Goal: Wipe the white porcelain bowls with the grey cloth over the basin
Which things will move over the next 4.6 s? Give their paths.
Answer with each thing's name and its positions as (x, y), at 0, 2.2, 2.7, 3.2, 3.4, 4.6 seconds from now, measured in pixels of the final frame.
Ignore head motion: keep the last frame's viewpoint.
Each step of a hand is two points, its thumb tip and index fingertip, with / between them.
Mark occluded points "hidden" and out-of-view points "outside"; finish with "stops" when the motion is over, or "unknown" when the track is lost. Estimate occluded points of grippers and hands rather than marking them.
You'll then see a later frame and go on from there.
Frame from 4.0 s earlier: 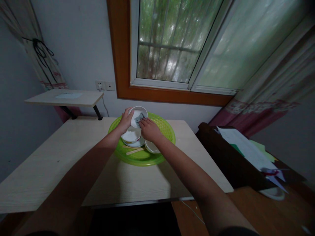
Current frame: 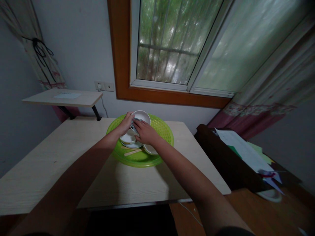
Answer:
right hand: (136, 136)/(133, 124) (134, 139)/(131, 128) (141, 132)/(140, 124) (136, 138)/(131, 127) (136, 136)/(135, 127) (135, 133)/(137, 128)

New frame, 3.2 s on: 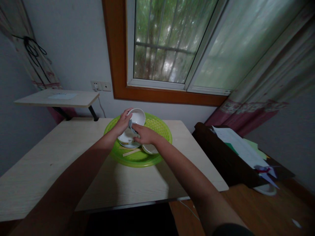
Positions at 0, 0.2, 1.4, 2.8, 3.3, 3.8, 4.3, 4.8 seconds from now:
grey cloth: (132, 128) (135, 124) (137, 124) (137, 121) (137, 121) (133, 129) (137, 121) (133, 127)
right hand: (135, 138)/(130, 127) (135, 136)/(133, 127) (133, 133)/(135, 128) (142, 125)/(138, 120) (140, 126)/(136, 123) (131, 138)/(129, 129) (135, 133)/(138, 122) (134, 134)/(130, 127)

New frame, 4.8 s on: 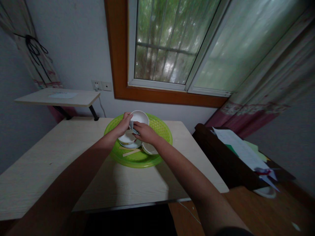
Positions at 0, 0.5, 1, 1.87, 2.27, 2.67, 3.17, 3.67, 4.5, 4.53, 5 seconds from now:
grey cloth: (133, 127) (138, 121) (135, 122) (138, 122) (137, 123) (134, 125) (137, 122) (135, 125) (140, 117) stops
right hand: (134, 134)/(130, 127) (137, 131)/(139, 124) (133, 132)/(134, 126) (135, 134)/(135, 128) (137, 134)/(135, 129) (133, 138)/(131, 128) (135, 135)/(137, 129) (135, 136)/(133, 129) (140, 126)/(139, 125) (140, 126)/(139, 125) (139, 128)/(137, 126)

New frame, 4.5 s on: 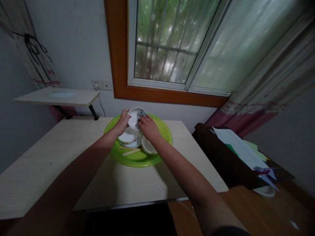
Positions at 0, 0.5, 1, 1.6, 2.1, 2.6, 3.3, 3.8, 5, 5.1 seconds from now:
grey cloth: (141, 116) (138, 117) (133, 125) (136, 120) (132, 123) (134, 125) (133, 124) (135, 123) (133, 127) (133, 126)
right hand: (140, 126)/(139, 125) (138, 127)/(136, 126) (136, 134)/(134, 130) (135, 135)/(133, 121) (134, 132)/(134, 128) (132, 136)/(133, 124) (133, 133)/(136, 128) (133, 136)/(130, 128) (133, 136)/(132, 130) (131, 136)/(132, 131)

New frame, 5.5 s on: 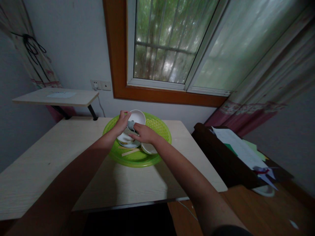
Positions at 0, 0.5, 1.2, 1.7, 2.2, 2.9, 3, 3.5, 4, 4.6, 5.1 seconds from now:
grey cloth: (131, 126) (133, 126) (131, 127) (130, 128) (132, 129) (134, 122) (136, 121) (131, 127) (136, 120) (132, 125) (131, 120)
right hand: (129, 136)/(132, 131) (134, 124)/(137, 132) (135, 130)/(129, 128) (131, 133)/(130, 129) (133, 133)/(128, 125) (137, 130)/(134, 127) (138, 128)/(135, 125) (130, 138)/(128, 125) (136, 133)/(135, 124) (132, 137)/(128, 126) (132, 136)/(130, 126)

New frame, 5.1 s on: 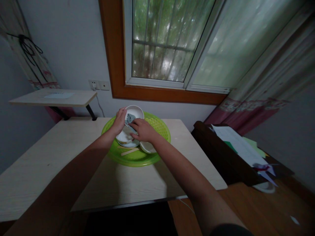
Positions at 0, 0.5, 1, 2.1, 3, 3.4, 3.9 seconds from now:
left hand: (125, 110)/(128, 109) (128, 112)/(131, 112) (127, 111)/(130, 110) (128, 112)/(130, 110) (129, 113)/(131, 114) stops
right hand: (131, 135)/(129, 125) (130, 136)/(128, 122) (135, 131)/(137, 125) (136, 129)/(137, 125) (135, 132)/(134, 119) (134, 132)/(136, 127) (132, 135)/(131, 129)

